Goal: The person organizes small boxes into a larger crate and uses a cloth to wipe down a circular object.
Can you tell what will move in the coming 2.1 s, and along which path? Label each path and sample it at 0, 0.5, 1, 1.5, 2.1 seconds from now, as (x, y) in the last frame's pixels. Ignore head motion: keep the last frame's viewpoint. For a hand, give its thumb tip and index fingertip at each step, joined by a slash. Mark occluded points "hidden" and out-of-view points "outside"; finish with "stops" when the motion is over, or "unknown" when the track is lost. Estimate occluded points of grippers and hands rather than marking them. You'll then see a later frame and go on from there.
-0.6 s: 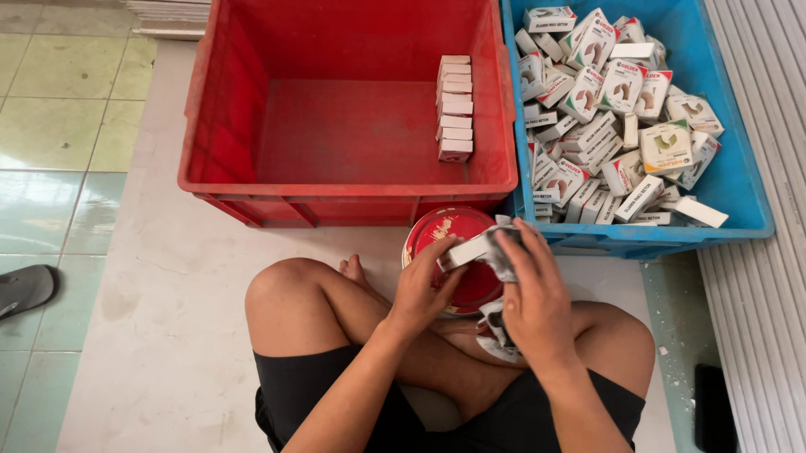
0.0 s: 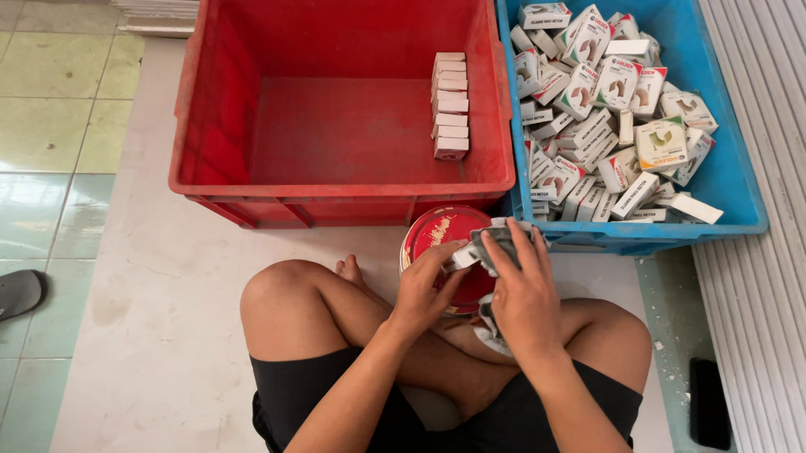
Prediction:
grey and white cloth: (490, 279) (473, 287) (512, 282) (504, 309) (503, 307)
left hand: (466, 269)/(462, 247) (450, 280)/(456, 244) (463, 271)/(465, 251) (435, 267)/(463, 261) (452, 266)/(443, 236)
right hand: (507, 275)/(482, 234) (485, 295)/(457, 255) (529, 271)/(508, 225) (510, 291)/(485, 259) (515, 290)/(488, 253)

